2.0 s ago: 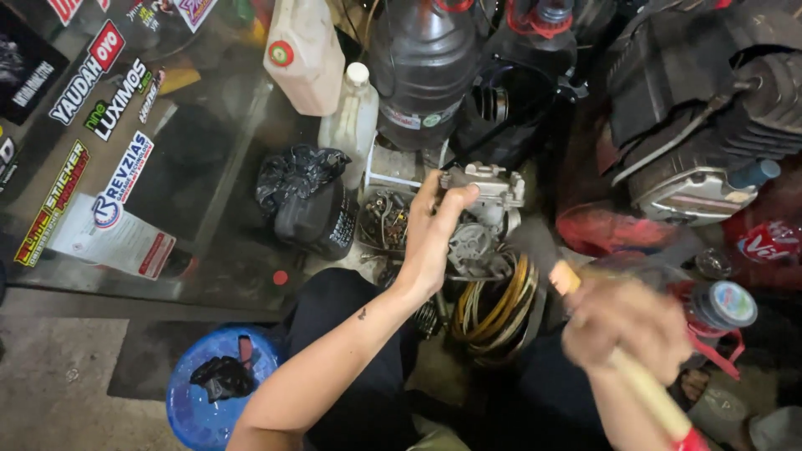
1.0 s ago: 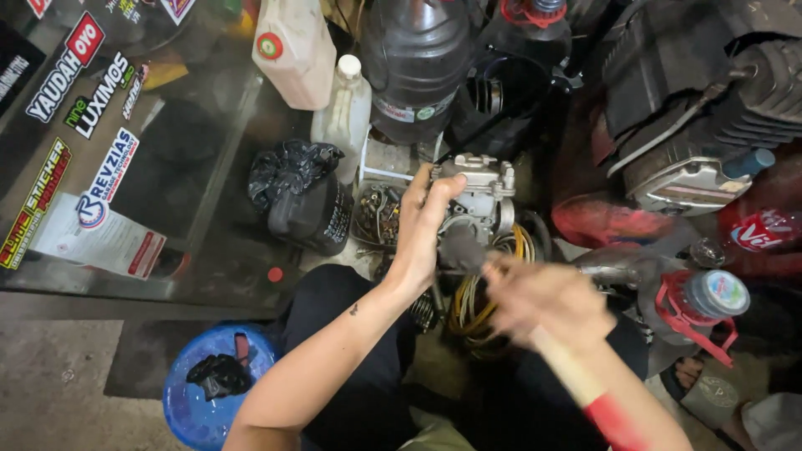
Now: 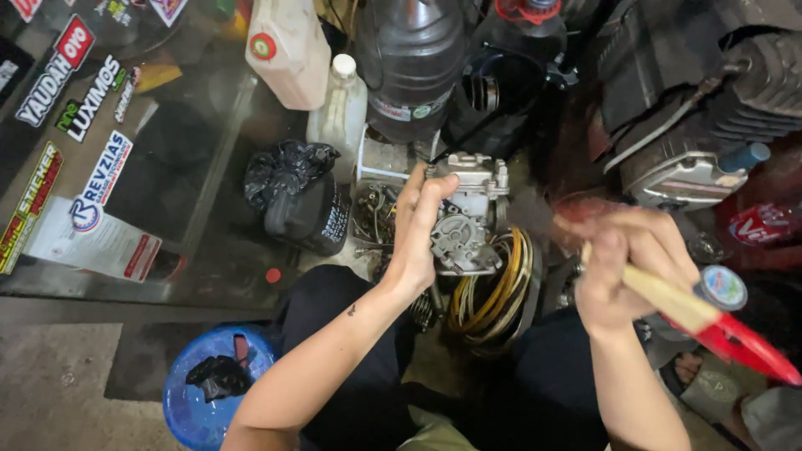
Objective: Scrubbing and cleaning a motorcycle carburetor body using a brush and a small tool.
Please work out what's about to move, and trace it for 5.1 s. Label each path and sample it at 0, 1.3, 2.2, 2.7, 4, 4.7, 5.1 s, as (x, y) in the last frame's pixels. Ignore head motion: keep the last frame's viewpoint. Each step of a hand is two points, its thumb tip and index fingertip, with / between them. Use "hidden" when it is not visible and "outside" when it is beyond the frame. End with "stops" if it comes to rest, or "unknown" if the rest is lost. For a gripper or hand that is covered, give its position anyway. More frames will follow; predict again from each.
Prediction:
silver metal carburetor body: (467, 214) (465, 218) (478, 224) (486, 231) (474, 226) stops
paintbrush with red-tipped wooden handle: (645, 286) (670, 264) (631, 215) (627, 200) (635, 306) (569, 330) (570, 333)
left hand: (452, 183)/(425, 159) (432, 181)/(456, 175) (465, 193)/(449, 172) (485, 208)/(462, 173) (460, 185)/(431, 170) (457, 183)/(429, 169) (456, 191)/(445, 176)
right hand: (609, 221)/(581, 239) (675, 234)/(629, 233) (618, 174)/(603, 204) (611, 161)/(593, 196) (653, 271)/(655, 280) (533, 292)/(524, 282) (548, 308)/(529, 276)

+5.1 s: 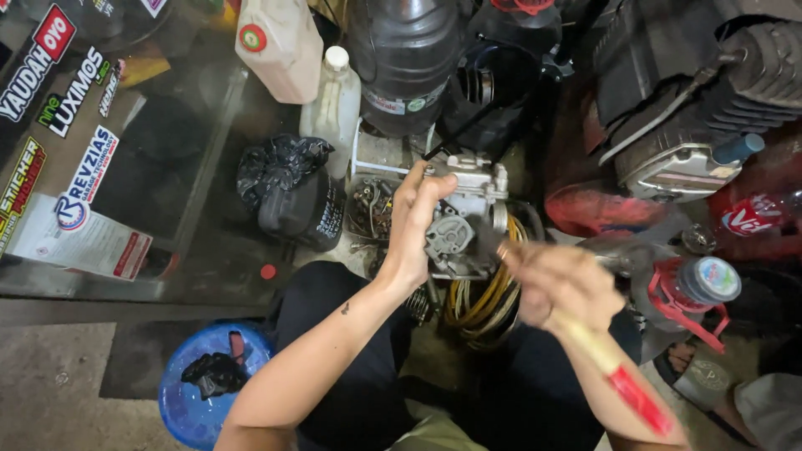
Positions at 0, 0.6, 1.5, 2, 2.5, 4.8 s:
silver metal carburetor body: (464, 214) (467, 221) (466, 220) (466, 225) (394, 288) hidden
paintbrush with red-tipped wooden handle: (566, 323) (621, 323) (608, 335) (545, 364) (539, 357) hidden
left hand: (450, 182)/(439, 167) (448, 187)/(463, 198) (452, 186)/(467, 184) (444, 198)/(422, 166) (361, 261)/(356, 273) (335, 172)/(354, 142)
right hand: (543, 298)/(525, 267) (610, 304)/(585, 272) (600, 325)/(575, 276) (516, 350)/(493, 308) (527, 364)/(500, 318) unknown

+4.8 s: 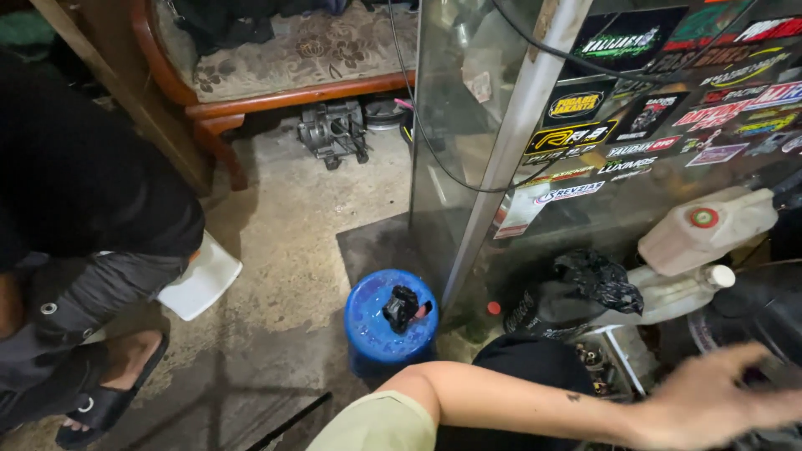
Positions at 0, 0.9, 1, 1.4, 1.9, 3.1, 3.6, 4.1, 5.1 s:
silver metal carburetor body: hidden (511, 310) (501, 309) (494, 306) (490, 308) (477, 312) (525, 328) (577, 341) (690, 336)
paintbrush with red-tipped wooden handle: hidden (589, 393) (586, 407) (551, 413) (555, 396) (526, 428) (612, 419) outside outside
left hand: outside/(794, 382) (491, 276)/(486, 261) (486, 273)/(482, 276) (477, 272)/(466, 277) (478, 276)/(466, 287) (462, 280)/(458, 285) (509, 289)/(500, 296) (570, 303)/(553, 305) (700, 288)/(689, 295)

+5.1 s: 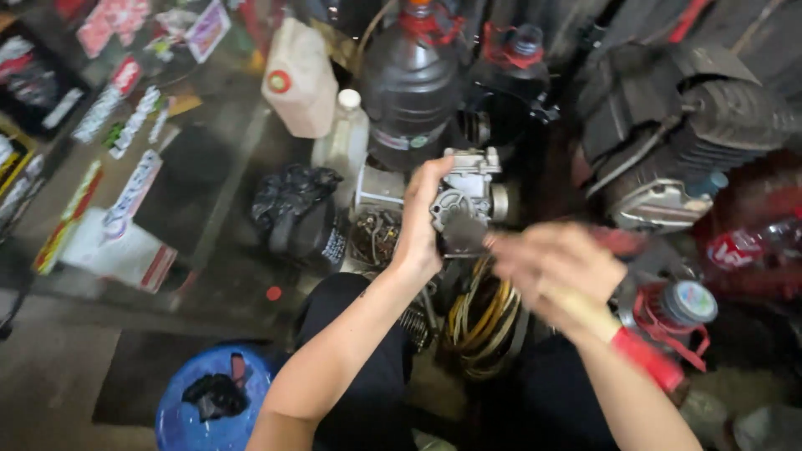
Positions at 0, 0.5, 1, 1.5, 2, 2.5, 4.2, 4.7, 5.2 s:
silver metal carburetor body: (466, 200) (529, 207) (578, 228) (605, 249) (630, 272) (641, 288) stops
paintbrush with red-tipped wooden handle: (560, 298) (664, 307) (674, 339) (736, 360) (734, 388) (748, 408) outside outside (715, 399)
left hand: (451, 156)/(457, 164) (519, 168)/(511, 181) (584, 196)/(539, 169) (624, 217)/(572, 188) (655, 246)/(603, 210) (666, 259)/(616, 224) (661, 256)/(631, 252) (662, 257)/(643, 268) (656, 251)/(648, 260)
right hand: (506, 255)/(505, 252) (601, 254)/(592, 243) (663, 293)/(636, 281) (701, 292)/(675, 295) (696, 307)/(661, 320) (700, 331)/(666, 337) (801, 358)/(740, 342) (778, 416)/(716, 373) (698, 347)/(692, 337)

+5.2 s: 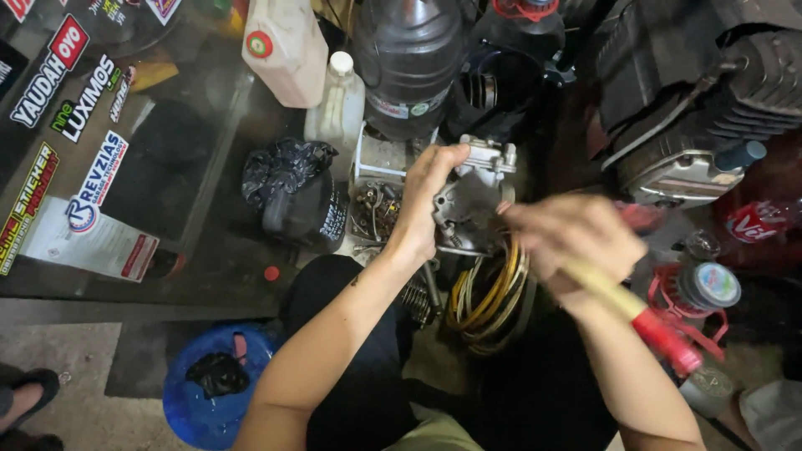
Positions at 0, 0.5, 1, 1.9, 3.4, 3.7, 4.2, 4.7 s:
silver metal carburetor body: (474, 194) (481, 192) (475, 172) (484, 171) (487, 171) (489, 172) (461, 177) (473, 191)
paintbrush with red-tipped wooden handle: (570, 269) (649, 196) (627, 250) (631, 295) (582, 291) (599, 313) (658, 181) (591, 183)
left hand: (462, 152)/(467, 158) (507, 188)/(472, 156) (509, 189)/(455, 139) (484, 183)/(462, 156) (498, 185)/(479, 143) (491, 179)/(473, 149) (478, 162)/(439, 143) (484, 146)/(475, 157)
right hand: (536, 230)/(529, 219) (612, 162)/(611, 158) (576, 201)/(576, 198) (588, 244)/(584, 232) (544, 244)/(538, 232) (548, 260)/(526, 254) (663, 143)/(623, 147) (587, 151)/(563, 150)

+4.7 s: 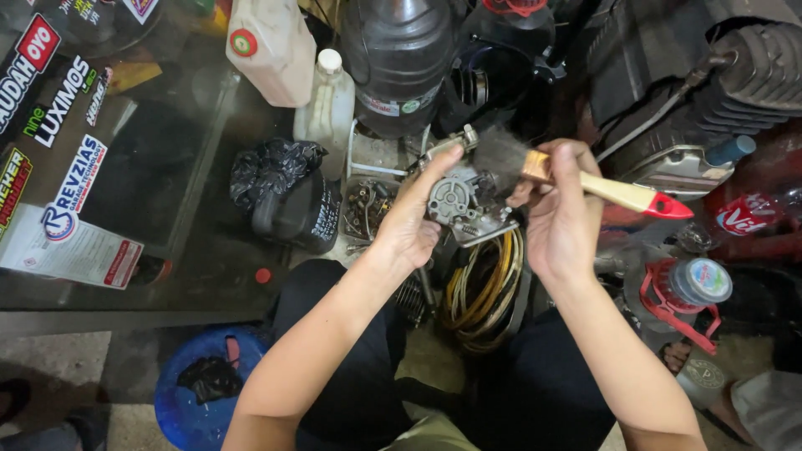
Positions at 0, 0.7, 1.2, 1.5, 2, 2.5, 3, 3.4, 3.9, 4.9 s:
silver metal carburetor body: (461, 190) (480, 189) (481, 166) (496, 171) (492, 182) (502, 187) (503, 191) (505, 187) (507, 185) (499, 181)
paintbrush with red-tipped wooden handle: (580, 180) (584, 183) (672, 222) (624, 259) (683, 237) (718, 250) (683, 254) (697, 249) (711, 222) (680, 250)
left hand: (471, 144)/(463, 155) (495, 199)/(450, 154) (500, 203)/(440, 136) (504, 220)/(476, 174) (503, 204)/(500, 206) (519, 209)/(523, 219) (499, 206)/(542, 231) (498, 203)/(535, 228) (507, 223)/(477, 181) (500, 225)/(475, 176)
right hand: (576, 147)/(552, 147) (587, 146)/(556, 148) (658, 188)/(663, 186) (584, 214)/(595, 218) (660, 183)/(665, 195) (692, 187)/(696, 201) (640, 193)/(640, 203) (647, 189)/(644, 205) (668, 168)/(662, 183) (651, 187)/(653, 198)

